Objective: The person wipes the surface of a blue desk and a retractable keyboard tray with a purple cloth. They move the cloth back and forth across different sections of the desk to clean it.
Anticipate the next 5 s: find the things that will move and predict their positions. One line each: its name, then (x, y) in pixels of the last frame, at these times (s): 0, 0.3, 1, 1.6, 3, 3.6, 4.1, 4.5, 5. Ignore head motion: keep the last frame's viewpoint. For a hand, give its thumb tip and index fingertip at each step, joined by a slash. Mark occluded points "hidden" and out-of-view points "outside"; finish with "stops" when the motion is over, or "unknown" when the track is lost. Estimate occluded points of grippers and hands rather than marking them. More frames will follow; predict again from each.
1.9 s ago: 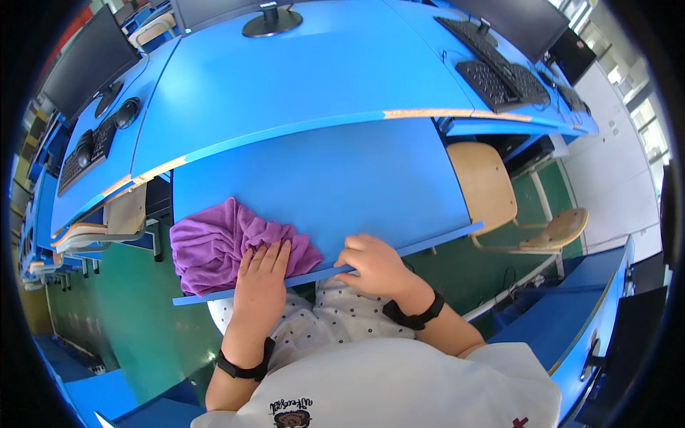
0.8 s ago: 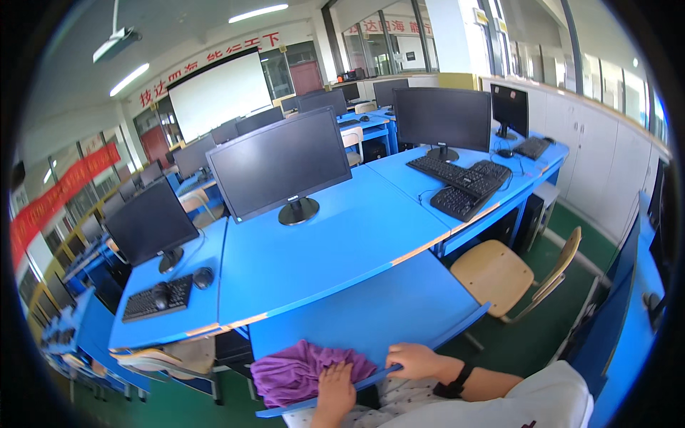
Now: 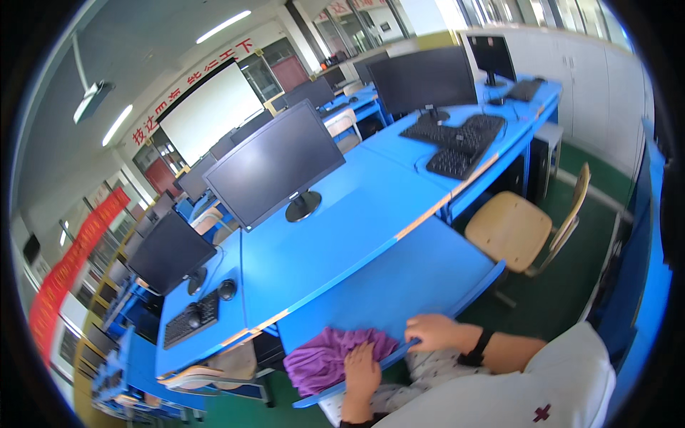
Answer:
purple cloth: (332, 360) (332, 358) (333, 358) (337, 353) (340, 321) (346, 320) (347, 321) stops
left hand: (374, 362)/(372, 344) (378, 361)/(373, 344) (385, 356)/(380, 341) (370, 337)/(372, 319) (354, 311)/(361, 292) (352, 315)/(362, 296) (344, 304)/(353, 288) (341, 307)/(354, 288) (358, 331)/(374, 309)

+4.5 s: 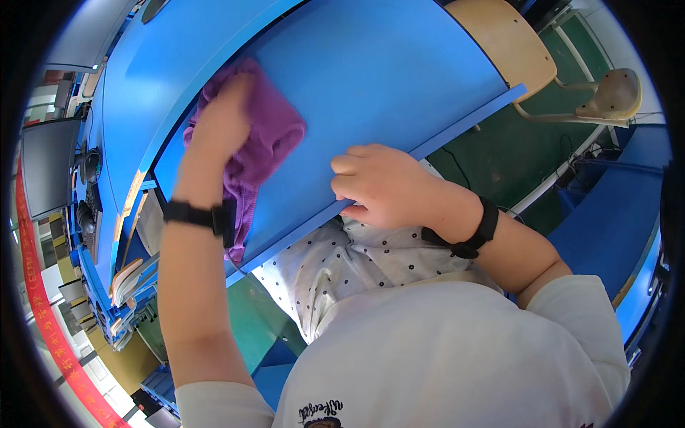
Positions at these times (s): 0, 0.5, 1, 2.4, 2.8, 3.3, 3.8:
purple cloth: (252, 139) (246, 150) (246, 138) (239, 121) (249, 131) (245, 128) (245, 141)
left hand: (232, 122)/(249, 86) (259, 161)/(282, 119) (251, 99)/(257, 65) (270, 132)/(285, 98) (250, 92)/(260, 58) (262, 116)/(278, 79) (267, 171)/(292, 126)

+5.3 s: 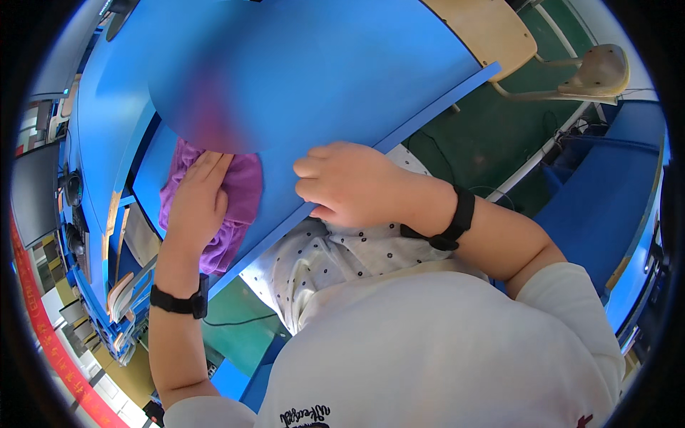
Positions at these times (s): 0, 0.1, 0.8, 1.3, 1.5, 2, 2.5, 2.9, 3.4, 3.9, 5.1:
purple cloth: (217, 182) (217, 179) (230, 145) (219, 173) (234, 156) (225, 167) (210, 198) (230, 152) (208, 181) (208, 176) (219, 149)
left hand: (216, 190)/(234, 145) (222, 180)/(243, 134) (262, 136)/(288, 91) (231, 204)/(256, 159) (272, 163)/(310, 120) (252, 179)/(280, 135) (211, 210)/(227, 167) (235, 118)/(253, 72) (213, 120)/(226, 80) (214, 122)/(229, 83) (220, 61)/(212, 38)

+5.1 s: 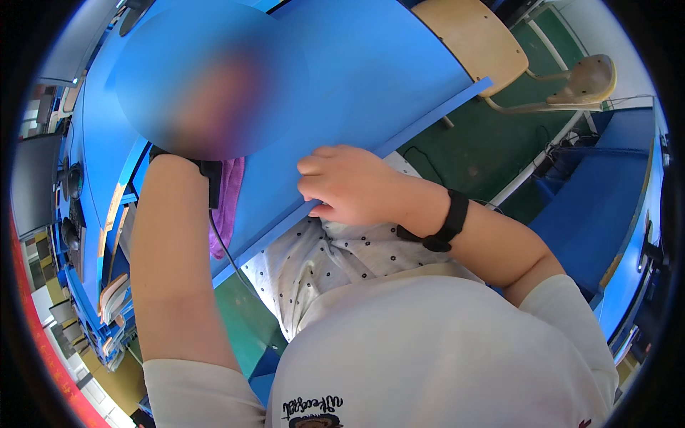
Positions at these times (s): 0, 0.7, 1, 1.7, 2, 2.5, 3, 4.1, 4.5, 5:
purple cloth: (227, 150) (204, 196) (201, 206) (198, 207) (199, 205) (200, 205) (196, 207) (202, 207) (209, 200) (235, 184)
left hand: (234, 64)/(228, 41) (245, 237)/(244, 212) (253, 246)/(247, 230) (247, 241)/(243, 230) (249, 234)/(245, 224) (250, 224)/(251, 217) (233, 234)/(230, 228) (242, 240)/(254, 213) (248, 241)/(268, 216) (296, 212)/(326, 185)
right hand: (318, 211)/(320, 199) (322, 208)/(322, 193) (323, 202)/(326, 188) (367, 147)/(366, 141) (394, 161)/(369, 127) (508, 95)/(420, 68) (509, 91)/(424, 61) (390, 120)/(379, 101) (377, 140)/(370, 115) (374, 159)/(363, 94)

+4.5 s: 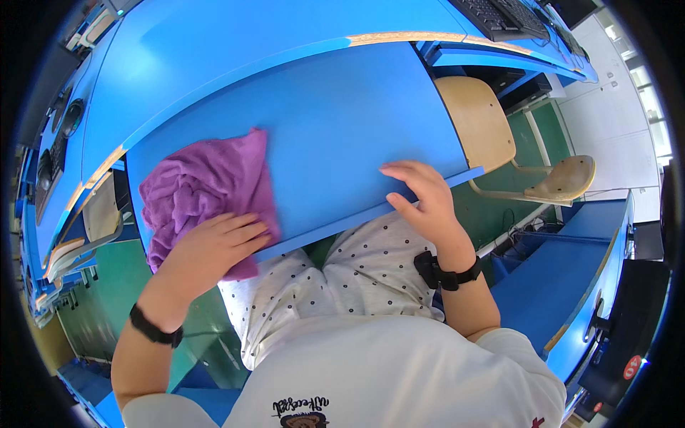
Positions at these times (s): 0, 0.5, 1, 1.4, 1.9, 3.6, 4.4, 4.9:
purple cloth: (209, 201) (243, 194) (268, 187) (259, 186) (252, 190) (265, 180) (274, 179) (274, 178)
left hand: (237, 255)/(264, 236) (296, 240)/(331, 223) (327, 230)/(350, 216) (294, 244)/(313, 226) (273, 253)/(306, 234) (290, 192)/(323, 170) (305, 197)/(330, 167) (311, 194)/(337, 163)
right hand: (387, 195)/(388, 173) (382, 211)/(389, 154) (382, 222)/(389, 156) (378, 227)/(387, 157) (378, 224)/(389, 156) (370, 215)/(384, 154) stops

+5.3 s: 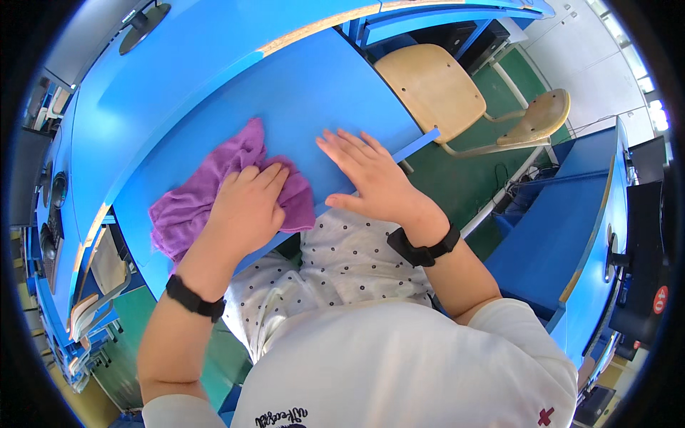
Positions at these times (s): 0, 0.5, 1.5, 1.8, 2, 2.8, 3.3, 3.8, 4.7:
purple cloth: (228, 195) (223, 216) (213, 191) (215, 186) (223, 187) (225, 176) (231, 172) (233, 172) (215, 184)
left hand: (269, 206)/(281, 172) (291, 234)/(292, 204) (257, 156)/(259, 133) (275, 159)/(275, 138) (272, 131)/(263, 125) (303, 150)/(299, 131) (294, 145)/(291, 118) (298, 134)/(294, 115) (260, 150)/(265, 139)
right hand: (325, 203)/(321, 142) (324, 197)/(324, 137) (318, 198)/(317, 141) (324, 189)/(322, 132) (323, 188)/(318, 134) (354, 170)/(342, 126) (352, 174)/(343, 130) (343, 178)/(337, 129) (330, 187)/(325, 137)

